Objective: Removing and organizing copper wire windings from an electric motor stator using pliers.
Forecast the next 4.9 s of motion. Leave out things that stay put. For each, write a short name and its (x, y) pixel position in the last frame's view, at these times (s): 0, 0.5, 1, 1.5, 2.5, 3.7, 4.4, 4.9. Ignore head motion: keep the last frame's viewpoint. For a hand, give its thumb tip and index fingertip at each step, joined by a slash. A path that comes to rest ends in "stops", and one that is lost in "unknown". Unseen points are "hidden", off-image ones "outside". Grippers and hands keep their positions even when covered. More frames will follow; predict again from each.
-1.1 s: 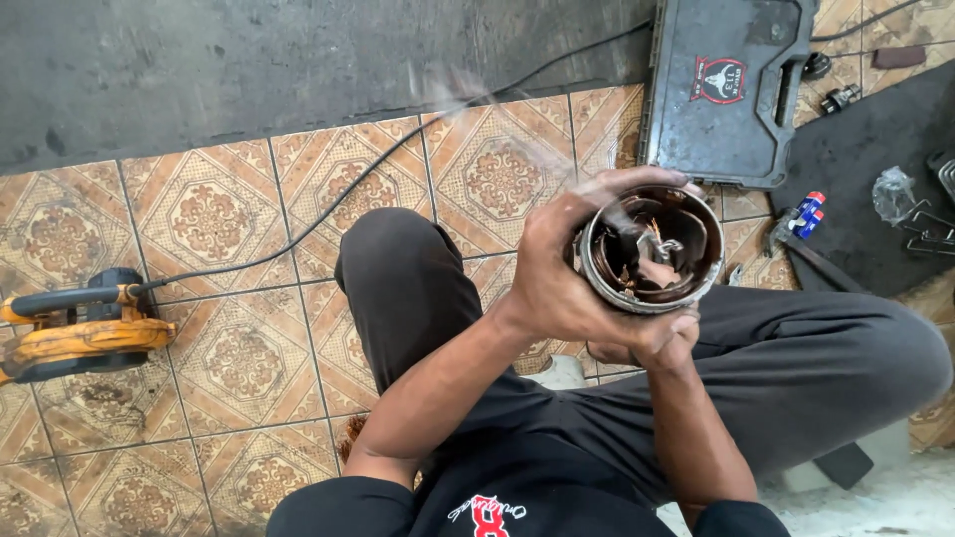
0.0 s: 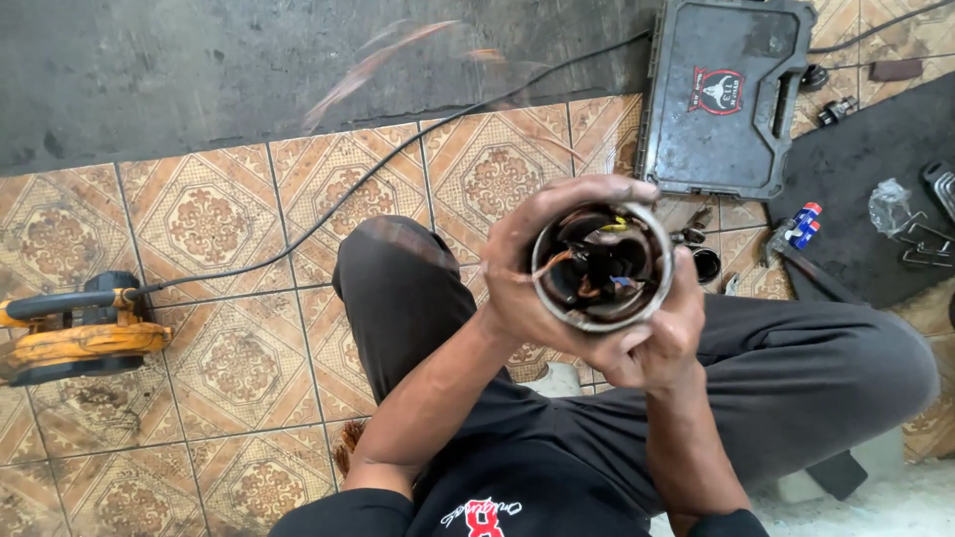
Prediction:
black cylindrical motor stator with copper wire: (601, 265) (606, 279) (618, 298) (529, 160) (549, 179) (571, 187) (588, 183) (584, 184)
pliers with worn yellow and black handles: hidden hidden hidden (612, 249) (598, 205) (615, 215) (635, 203) (632, 206)
left hand: (642, 331)/(613, 189) (644, 346)/(622, 207) (633, 372)/(643, 228) (482, 138)/(512, 119) (495, 146)/(528, 147) (526, 144)/(553, 144) (542, 141)/(574, 145) (536, 139)/(568, 143)
right hand: (595, 311)/(637, 230) (610, 341)/(614, 287) (646, 350)/(634, 343) (628, 289)/(620, 283) (599, 222)/(647, 233) (624, 236)/(667, 243) (647, 223)/(679, 226) (639, 228)/(710, 258)

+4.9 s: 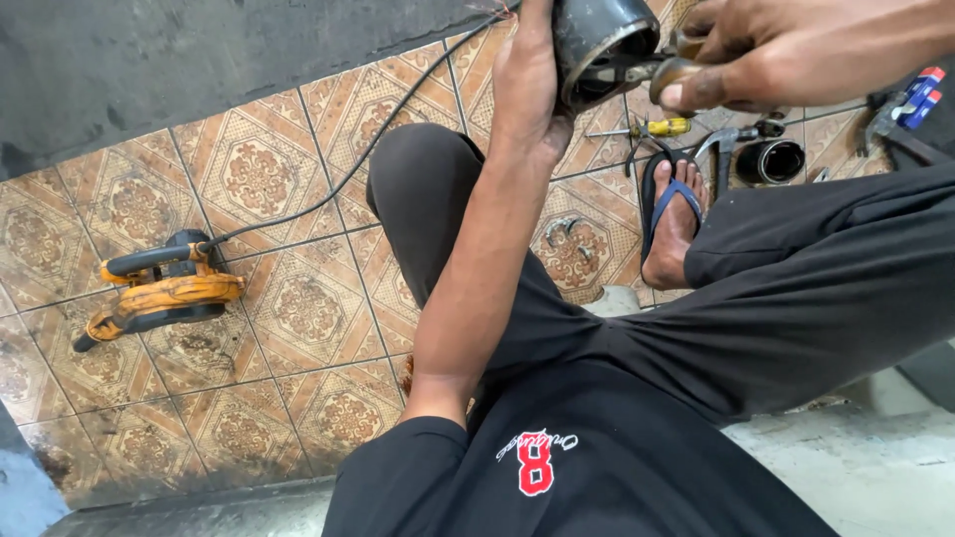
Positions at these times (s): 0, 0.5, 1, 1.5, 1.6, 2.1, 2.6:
black cylindrical motor stator with copper wire: (604, 48) (583, 45) (553, 5) outside outside (658, 35) (699, 97)
pliers with worn yellow and black handles: (666, 69) (628, 159) (777, 19) outside outside outside outside
left hand: outside/(585, 4) outside outside outside outside (708, 97)/outside (758, 175)/(698, 55)
right hand: (675, 94)/(765, 120) (686, 175)/(715, 203) (811, 22)/(775, 80) (862, 1)/(799, 57) outside/(816, 63) (760, 27)/(750, 25) (787, 76)/(780, 83)

